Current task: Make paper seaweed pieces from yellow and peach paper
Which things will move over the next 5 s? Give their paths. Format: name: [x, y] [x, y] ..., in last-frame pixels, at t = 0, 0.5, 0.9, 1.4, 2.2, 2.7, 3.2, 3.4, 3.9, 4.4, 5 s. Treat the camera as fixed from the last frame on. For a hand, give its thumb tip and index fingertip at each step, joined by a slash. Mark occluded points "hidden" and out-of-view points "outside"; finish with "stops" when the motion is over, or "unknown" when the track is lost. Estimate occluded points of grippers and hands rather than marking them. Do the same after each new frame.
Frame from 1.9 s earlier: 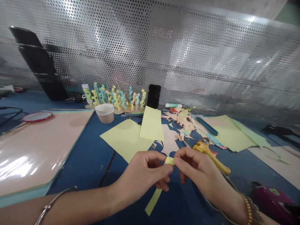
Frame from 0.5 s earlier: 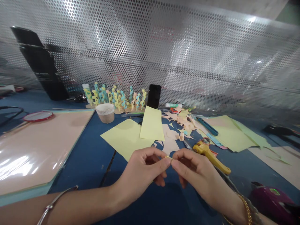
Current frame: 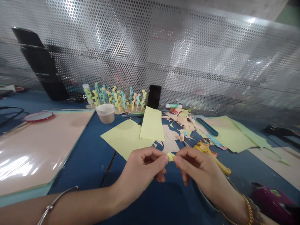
left hand: [170, 156]/[169, 165] [173, 160]/[172, 161] [173, 161]/[170, 161] [170, 157]/[170, 161] [172, 158]/[170, 166] [171, 158]/[170, 159] [171, 157]/[169, 160] [171, 158]/[169, 161] [172, 160]/[171, 164] [171, 161]/[170, 163] [169, 156]/[169, 161]
right hand: [174, 157]/[175, 166] [172, 160]/[172, 169] [173, 159]/[174, 168] [174, 159]/[175, 169] [173, 159]/[174, 166] [172, 160]/[172, 167] [173, 159]/[173, 166] [173, 160]/[173, 168] [172, 161]/[172, 169] [171, 162]/[171, 171] [173, 158]/[174, 166]

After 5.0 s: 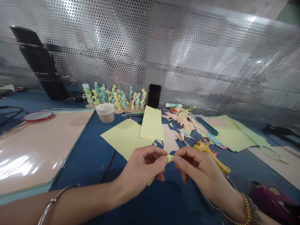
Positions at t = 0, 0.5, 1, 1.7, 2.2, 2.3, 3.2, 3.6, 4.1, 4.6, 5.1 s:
left hand: [169, 155]/[169, 160] [171, 155]/[169, 165] [170, 157]/[167, 166] [172, 158]/[170, 162] [172, 156]/[169, 164] [172, 157]/[169, 163] [171, 156]/[169, 162] [171, 156]/[169, 161] [171, 156]/[170, 160] [172, 157]/[170, 162] [172, 157]/[171, 165]
right hand: [173, 157]/[174, 165] [171, 158]/[173, 166] [169, 162]/[171, 166] [171, 157]/[175, 167] [170, 161]/[173, 167] [171, 160]/[172, 166] [170, 163]/[173, 169] [170, 163]/[174, 170] [170, 160]/[176, 171] [171, 160]/[173, 168] [173, 153]/[176, 168]

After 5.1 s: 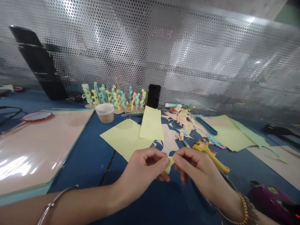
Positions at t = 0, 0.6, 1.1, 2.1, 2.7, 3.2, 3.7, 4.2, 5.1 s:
yellow paper strip: [171, 161] [170, 157] [169, 159] [170, 157] [169, 157] [171, 159] [170, 158] [169, 163] [173, 172]
right hand: [173, 153]/[175, 168] [170, 161]/[173, 167] [171, 158]/[173, 167] [171, 157]/[173, 165] [172, 154]/[171, 162] [172, 153]/[174, 164] [172, 153]/[174, 164] [171, 155]/[174, 165] [169, 167]/[174, 164]

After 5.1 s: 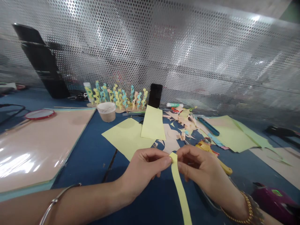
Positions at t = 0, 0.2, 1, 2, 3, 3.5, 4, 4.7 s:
yellow paper strip: [176, 172] [162, 157] [168, 152] [168, 151] [167, 150] [170, 143] [164, 136] [165, 143]
left hand: [173, 157]/[173, 164] [173, 159]/[173, 165] [174, 157]/[171, 165] [172, 153]/[172, 161] [174, 154]/[171, 163] [167, 147]/[169, 146] [162, 142]/[165, 138] [166, 146]/[164, 145]
right hand: [172, 166]/[176, 163] [172, 163]/[177, 163] [171, 161]/[175, 165] [172, 159]/[176, 163] [173, 158]/[175, 163] [173, 146]/[174, 153] [165, 141]/[167, 148] [164, 147]/[166, 152]

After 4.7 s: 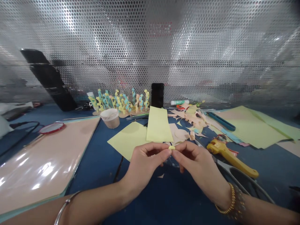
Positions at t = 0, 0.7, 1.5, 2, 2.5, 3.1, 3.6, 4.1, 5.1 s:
yellow paper strip: [172, 148] [173, 149] [170, 146] [175, 149] [181, 163] [161, 157] [162, 150] [162, 150] [173, 147]
left hand: [173, 151]/[171, 149] [168, 146]/[169, 151] [171, 149]/[170, 151] [168, 146]/[169, 153] [171, 150]/[173, 158] [173, 155]/[173, 155] [171, 148]/[170, 150] [171, 148]/[169, 151] [171, 149]/[167, 151]
right hand: [171, 152]/[173, 157] [172, 151]/[171, 148] [171, 148]/[172, 154] [182, 137]/[179, 139] [174, 155]/[174, 155] [174, 151]/[175, 156] [174, 151]/[176, 154] [174, 149]/[175, 154] [174, 148]/[175, 153]

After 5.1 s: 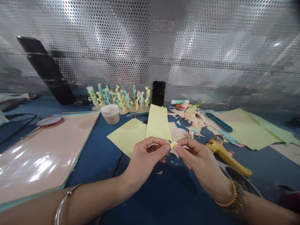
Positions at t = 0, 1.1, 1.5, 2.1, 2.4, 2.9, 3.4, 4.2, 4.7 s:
yellow paper strip: [173, 145] [182, 145] [182, 145] [181, 147] [174, 141] [179, 149] [169, 154] [172, 147] [172, 146]
left hand: [171, 146]/[167, 148] [173, 148]/[173, 151] [174, 153]/[173, 147] [173, 150]/[173, 147] [170, 145]/[169, 145] [173, 148]/[172, 148] [173, 148]/[172, 147] [174, 151]/[172, 144] [172, 149]/[172, 144]
right hand: [174, 145]/[174, 151] [175, 146]/[178, 158] [174, 146]/[186, 166] [173, 148]/[174, 149] [185, 134]/[180, 142] [173, 144]/[173, 149] stops

